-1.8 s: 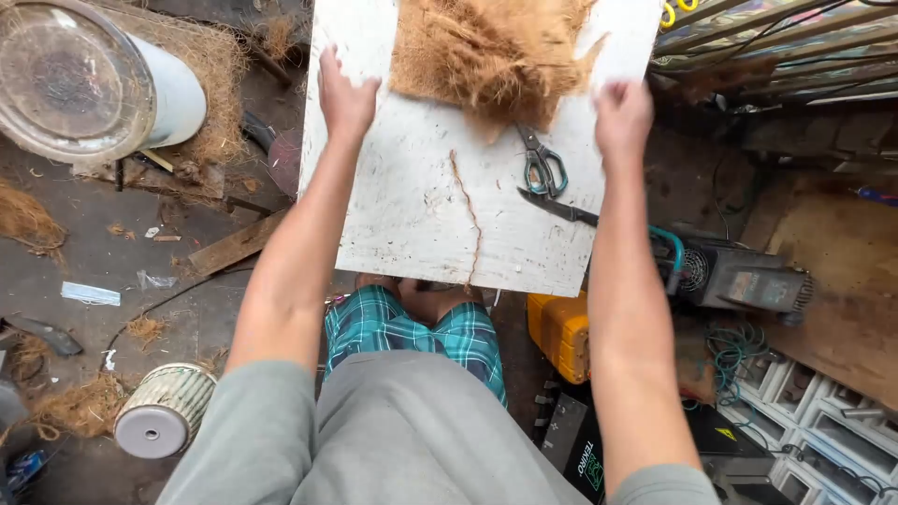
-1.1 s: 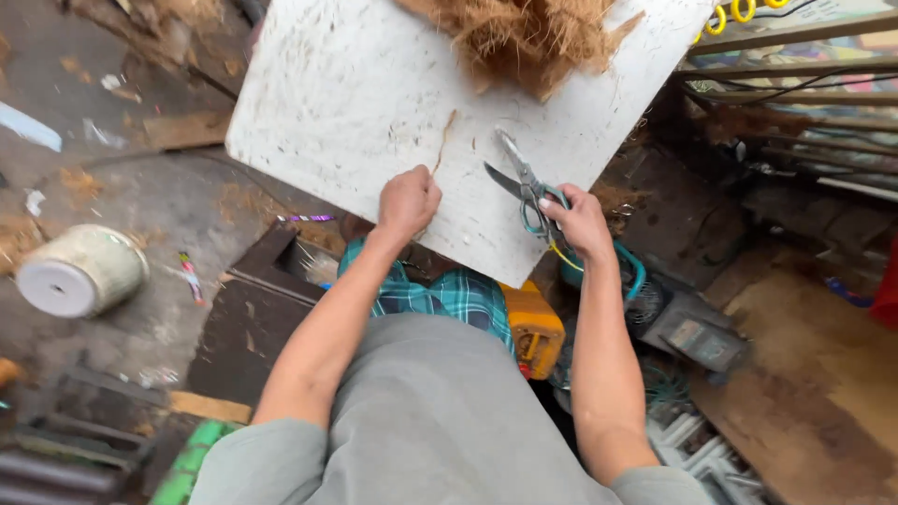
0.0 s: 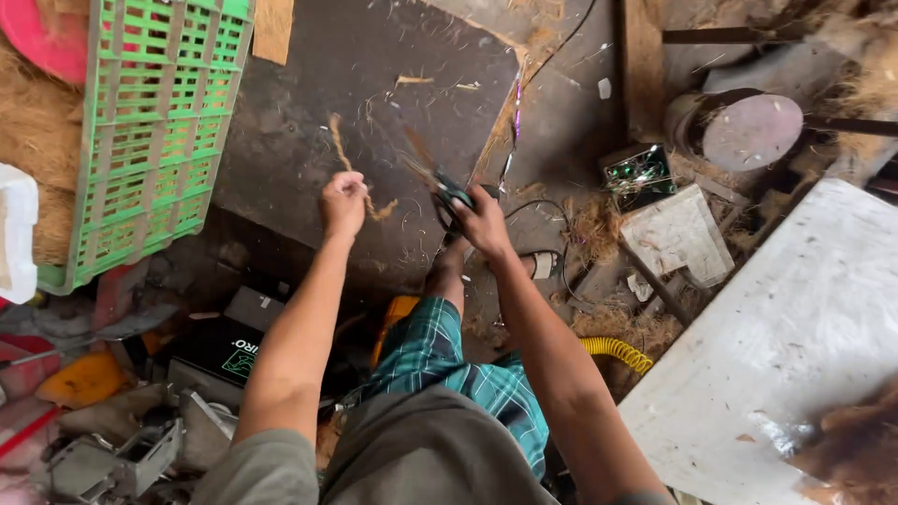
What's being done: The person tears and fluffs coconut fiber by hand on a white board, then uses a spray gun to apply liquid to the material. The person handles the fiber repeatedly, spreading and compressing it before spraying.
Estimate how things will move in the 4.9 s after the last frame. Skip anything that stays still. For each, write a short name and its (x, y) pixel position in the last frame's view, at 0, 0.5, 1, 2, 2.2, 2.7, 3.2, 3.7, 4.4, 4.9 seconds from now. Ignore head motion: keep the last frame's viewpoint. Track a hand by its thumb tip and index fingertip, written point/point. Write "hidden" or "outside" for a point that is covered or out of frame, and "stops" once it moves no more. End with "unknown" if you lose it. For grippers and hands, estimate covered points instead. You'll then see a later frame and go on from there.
scissors and knife: (443, 185) (387, 149) stops
short coir twine: (354, 178) (335, 150) stops
clump of coconut fiber scraps: (859, 452) (859, 452) outside (669, 385) (645, 345) stops
long coconut fiber strip: hidden hidden hidden outside outside outside outside (845, 477) outside outside
left hand: (362, 189)/(362, 177) (446, 250)/(442, 227) (841, 398)/(845, 373) (893, 429)/(897, 417) (895, 425)/outside outside outside outside outside outside
right hand: (452, 201)/(461, 203) (555, 290)/(576, 246) outside outside outside outside outside outside outside outside

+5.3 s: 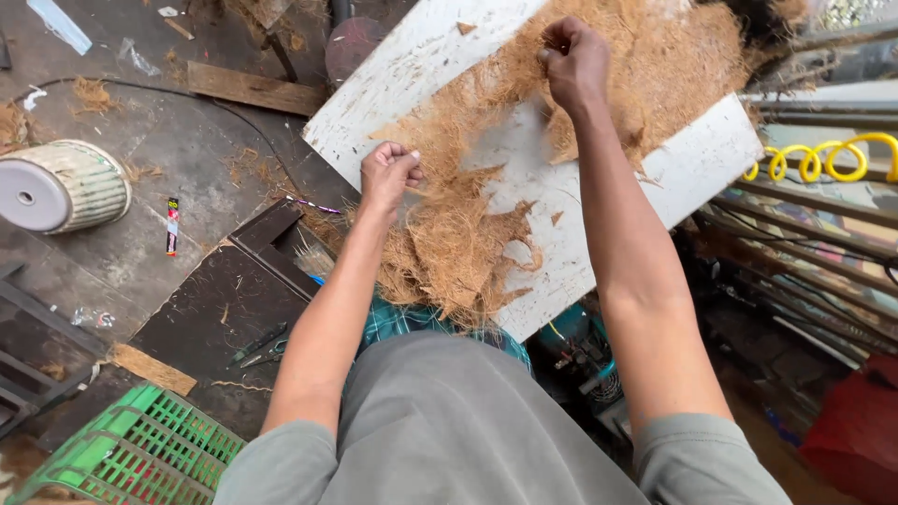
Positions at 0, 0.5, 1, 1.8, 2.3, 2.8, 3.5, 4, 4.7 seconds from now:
clump of coconut fiber scraps: (452, 250) (452, 250) (452, 250) (453, 269) (471, 281) (570, 382) stops
long coconut fiber strip: (470, 105) (457, 90) (461, 100) (490, 159) stops
pointed coconut fiber sheet: hidden hidden hidden (533, 276) (638, 283) (622, 291) (524, 267) (513, 256) (520, 223)
left hand: (417, 157)/(412, 156) (416, 156)/(411, 155) (421, 156)/(412, 157) (462, 282)/(463, 282) (468, 266)/(472, 268) (590, 358)/(611, 289) (503, 249)/(492, 238) (506, 221)/(488, 202) (496, 213)/(491, 205)
right hand: (541, 52)/(540, 40) (528, 46)/(533, 41) (543, 39)/(550, 46) (611, 277)/(611, 268) (709, 314)/(716, 310) (657, 299)/(662, 292) (570, 271)/(575, 262) (542, 297)/(569, 251) (545, 288)/(570, 262)

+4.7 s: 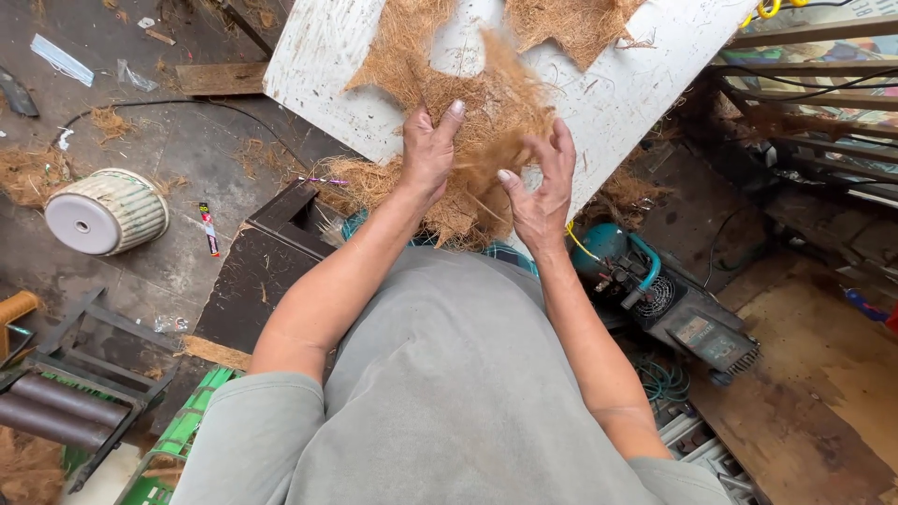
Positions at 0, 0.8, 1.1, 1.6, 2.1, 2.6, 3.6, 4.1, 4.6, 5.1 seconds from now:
pointed coconut fiber sheet: (484, 119) (418, 55) (433, 67) (449, 95) (339, 53) (373, 68) (514, 58) (559, 101) (550, 110) (646, 132)
left hand: (455, 114)/(450, 109) (368, 62)/(366, 51) (398, 70)/(361, 88) (408, 84)/(401, 70) (301, 49)/(279, 57) (328, 64)/(277, 50) (475, 122)/(492, 115) (509, 149)/(557, 147) (520, 143)/(508, 136) (530, 171)/(544, 115)
right hand: (500, 167)/(525, 134) (555, 154)/(569, 133) (494, 114)/(492, 98) (532, 148)/(541, 156) (576, 148)/(581, 159) (442, 132)/(454, 74) (599, 123)/(549, 101) (575, 133)/(587, 111) (583, 135)/(590, 126) (647, 132)/(665, 116)

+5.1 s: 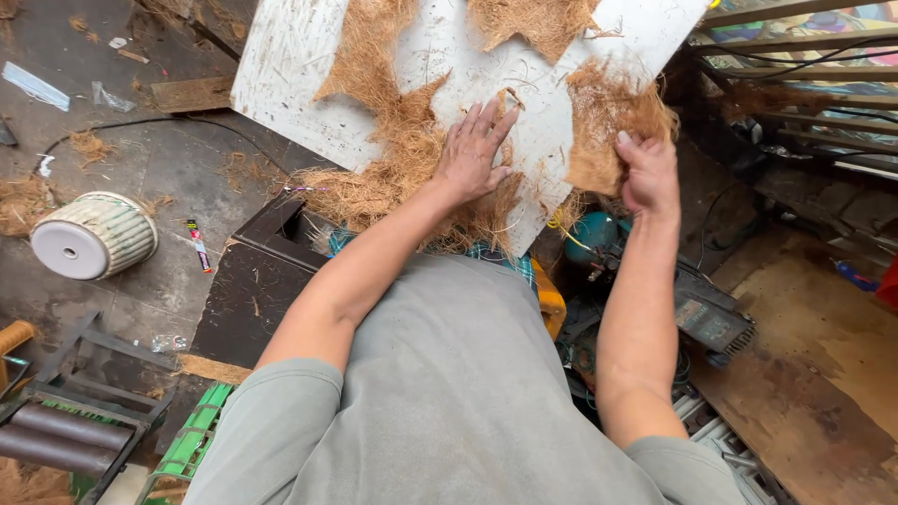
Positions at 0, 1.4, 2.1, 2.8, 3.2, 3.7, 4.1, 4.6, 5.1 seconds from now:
clump of coconut fiber scraps: (407, 189) (407, 189) (407, 189) (407, 189) (407, 189) (407, 189) (452, 205) (425, 204) (409, 202)
pointed coconut fiber sheet: (615, 126) (520, 121) (506, 92) (510, 100) (504, 100) (490, 117) stops
ragged coconut fiber piece: hidden hidden hidden hidden hidden hidden (391, 193) (330, 205) (375, 268)
left hand: (506, 172)/(514, 115) (496, 143)/(490, 130) (497, 127)/(482, 128) (480, 125)/(506, 77) (480, 134)/(485, 90) (458, 161)/(465, 148) (426, 214)/(428, 217) (282, 187)/(283, 185) (380, 247)/(380, 248)
right hand: (616, 126)/(633, 109) (551, 111)/(537, 101) (547, 109)/(552, 105) (539, 120)/(539, 111) (535, 117)/(537, 115) (500, 191)/(514, 165) (537, 200)/(534, 198) (541, 198)/(531, 181) (427, 210)/(407, 173)

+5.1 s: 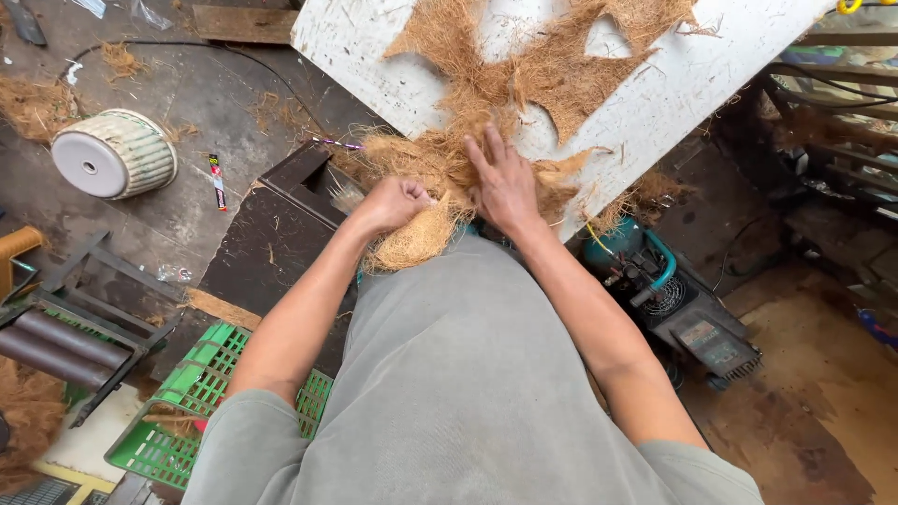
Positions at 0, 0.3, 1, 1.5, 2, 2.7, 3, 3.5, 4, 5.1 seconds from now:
clump of coconut fiber scraps: (470, 168) (475, 162) (635, 185) (669, 185) (658, 207) (515, 201) (521, 186) (605, 177) (554, 172) (554, 172)
ragged coconut fiber piece: (414, 231) (403, 232) (455, 214) (411, 202) (406, 206) (380, 229) (266, 182) (227, 168) (167, 129) (326, 124)
left hand: (423, 210)/(423, 212) (415, 202)/(412, 197) (472, 168)/(457, 184) (404, 171)/(393, 180) (401, 182)/(406, 189) (383, 219)/(374, 228) (243, 183)/(257, 183) (245, 169)/(253, 166) (253, 139)/(223, 175) (383, 113)/(387, 112)
right hand: (479, 181)/(468, 138) (518, 171)/(511, 158) (563, 192)/(551, 178) (585, 187)/(570, 174) (593, 209)/(576, 196) (492, 158)/(476, 115) (537, 172)/(524, 161) (631, 156)/(631, 149) (631, 142)/(677, 119) (389, 131)/(380, 131)

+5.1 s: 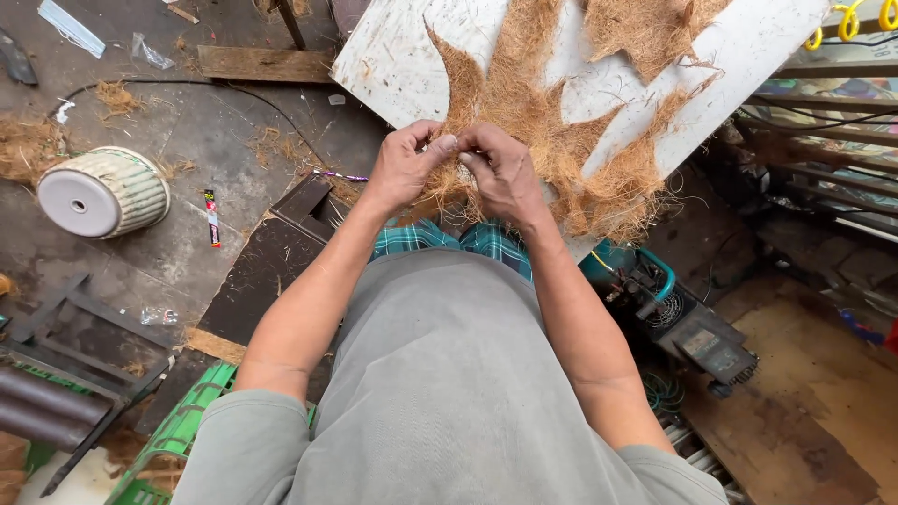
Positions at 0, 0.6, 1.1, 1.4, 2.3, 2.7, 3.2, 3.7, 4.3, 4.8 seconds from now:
clump of coconut fiber scraps: (610, 189) (610, 189) (610, 189) (610, 189) (616, 172) (621, 108) stops
long coconut fiber strip: (522, 53) (522, 53) (522, 53) (522, 53) (495, 37) (505, 36) (495, 4) outside stops
ragged coconut fiber piece: (456, 140) (429, 110) (454, 38) (501, 7) (501, 7) (501, 7) outside outside (493, 3) (455, 46)
left hand: (459, 137)/(456, 136) (411, 56)/(416, 60) outside (501, 109)/(506, 67) (435, 68)/(465, 48) (437, 77)/(462, 39) (399, 38)/(397, 5) outside (481, 76)/outside (417, 81)/(415, 35)
right hand: (464, 152)/(457, 153) (610, 136)/(615, 130) (761, 177)/(777, 166) (650, 174)/(655, 162) (569, 192)/(571, 205) (539, 25)/(544, 29) (523, 13)/(531, 13) outside (496, 48)/(508, 46) (630, 35)/(642, 29)

